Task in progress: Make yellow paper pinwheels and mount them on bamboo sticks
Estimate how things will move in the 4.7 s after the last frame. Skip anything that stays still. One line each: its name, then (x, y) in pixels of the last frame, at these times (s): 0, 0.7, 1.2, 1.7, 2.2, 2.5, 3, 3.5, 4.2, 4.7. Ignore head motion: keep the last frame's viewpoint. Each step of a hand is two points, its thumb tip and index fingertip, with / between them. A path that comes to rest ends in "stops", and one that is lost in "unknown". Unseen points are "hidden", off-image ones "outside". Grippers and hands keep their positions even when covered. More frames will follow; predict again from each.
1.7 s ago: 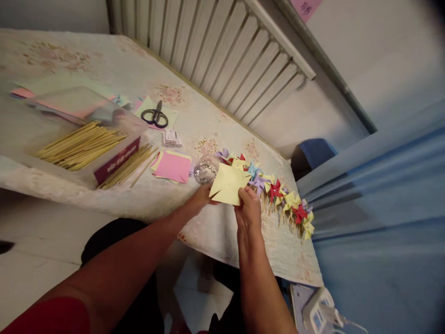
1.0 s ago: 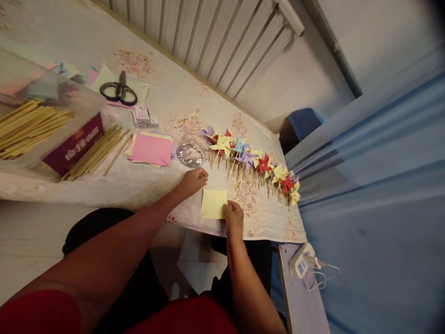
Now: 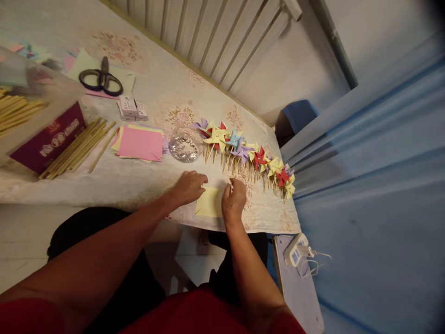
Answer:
left hand: (203, 188)/(206, 184) (206, 197)/(213, 193) (201, 208)/(204, 194) (200, 207)/(204, 194) (200, 208)/(205, 194) (200, 208)/(205, 195) (201, 208)/(205, 195) (197, 204)/(199, 191) (213, 197)/(214, 184) (212, 201)/(212, 187)
right hand: (231, 185)/(229, 179) (211, 183)/(210, 177) (211, 184)/(210, 178) (212, 178)/(211, 177) (213, 173)/(212, 174) (214, 171)/(212, 173) (214, 199)/(214, 185) (205, 222)/(210, 203) stops

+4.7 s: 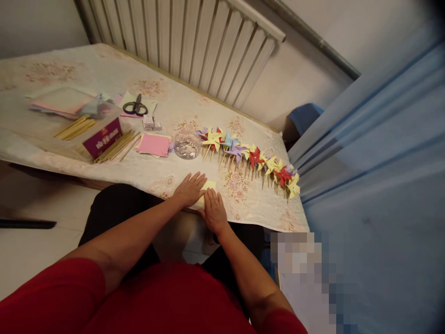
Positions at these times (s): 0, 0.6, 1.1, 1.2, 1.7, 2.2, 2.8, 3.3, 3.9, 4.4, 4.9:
right hand: (200, 209)/(204, 192) (212, 207)/(215, 194) (198, 201)/(204, 186) (199, 201)/(205, 185) (203, 201)/(210, 186) (202, 206)/(208, 189) (204, 214)/(208, 198) stops

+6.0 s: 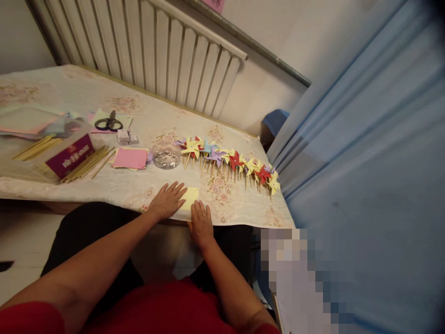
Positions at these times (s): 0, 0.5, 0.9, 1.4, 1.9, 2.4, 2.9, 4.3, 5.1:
right hand: (188, 221)/(191, 205) (193, 228)/(193, 209) (192, 213)/(194, 199) (190, 222)/(191, 205) (199, 230)/(196, 215) (201, 208)/(194, 198) (187, 203)/(188, 193) (186, 206)/(193, 192) (202, 198)/(202, 194)

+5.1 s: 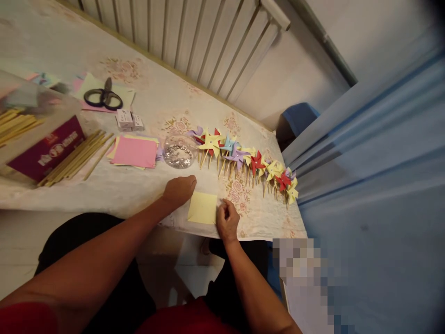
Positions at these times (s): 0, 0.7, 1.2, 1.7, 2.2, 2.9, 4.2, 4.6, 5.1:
yellow paper square with diagonal cuts: (202, 208) (206, 204) (207, 199) (207, 193) (209, 198) stops
left hand: (195, 181)/(192, 184) (200, 196)/(202, 183) (202, 192)/(206, 183) (204, 185)/(205, 181) (209, 196)/(212, 192) (208, 202)/(213, 198) stops

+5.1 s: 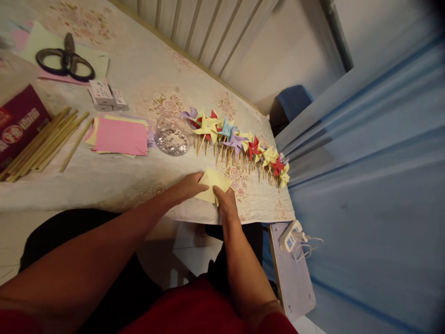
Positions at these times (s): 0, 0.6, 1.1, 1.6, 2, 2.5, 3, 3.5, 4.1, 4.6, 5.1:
yellow paper square with diagonal cuts: (211, 186) (216, 183) (215, 182) (215, 179) (220, 176) (221, 176) (220, 176) (222, 177) (221, 177) (219, 180) (218, 181)
left hand: (209, 189)/(212, 185) (202, 185)/(208, 182) (201, 183)/(207, 182) (204, 178)/(204, 175) (204, 183)/(205, 175) (206, 190)/(216, 181) (208, 187)/(214, 186) (208, 185)/(214, 183) (209, 185)/(214, 184) (213, 184)/(211, 186) (212, 181)/(209, 183)
right hand: (213, 187)/(213, 181) (218, 184)/(218, 179) (217, 184)/(217, 179) (218, 181)/(218, 176) (223, 179)/(224, 174) (225, 179)/(225, 175) (222, 181)/(224, 174) (222, 182)/(225, 175) (220, 183)/(223, 178) stops

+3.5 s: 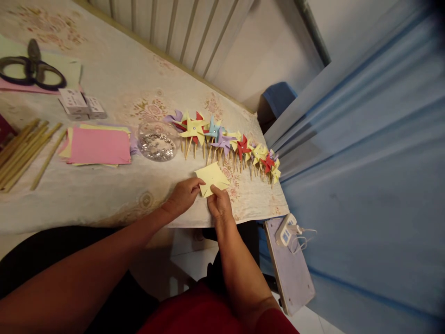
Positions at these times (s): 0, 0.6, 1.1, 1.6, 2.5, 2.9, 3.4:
yellow paper square with diagonal cuts: (211, 179) (211, 179) (209, 182) (208, 183) (206, 186) stops
right hand: (211, 185)/(214, 177) (210, 185)/(213, 180) (210, 186)/(212, 180) (210, 186)/(212, 180) (208, 186)/(208, 183) stops

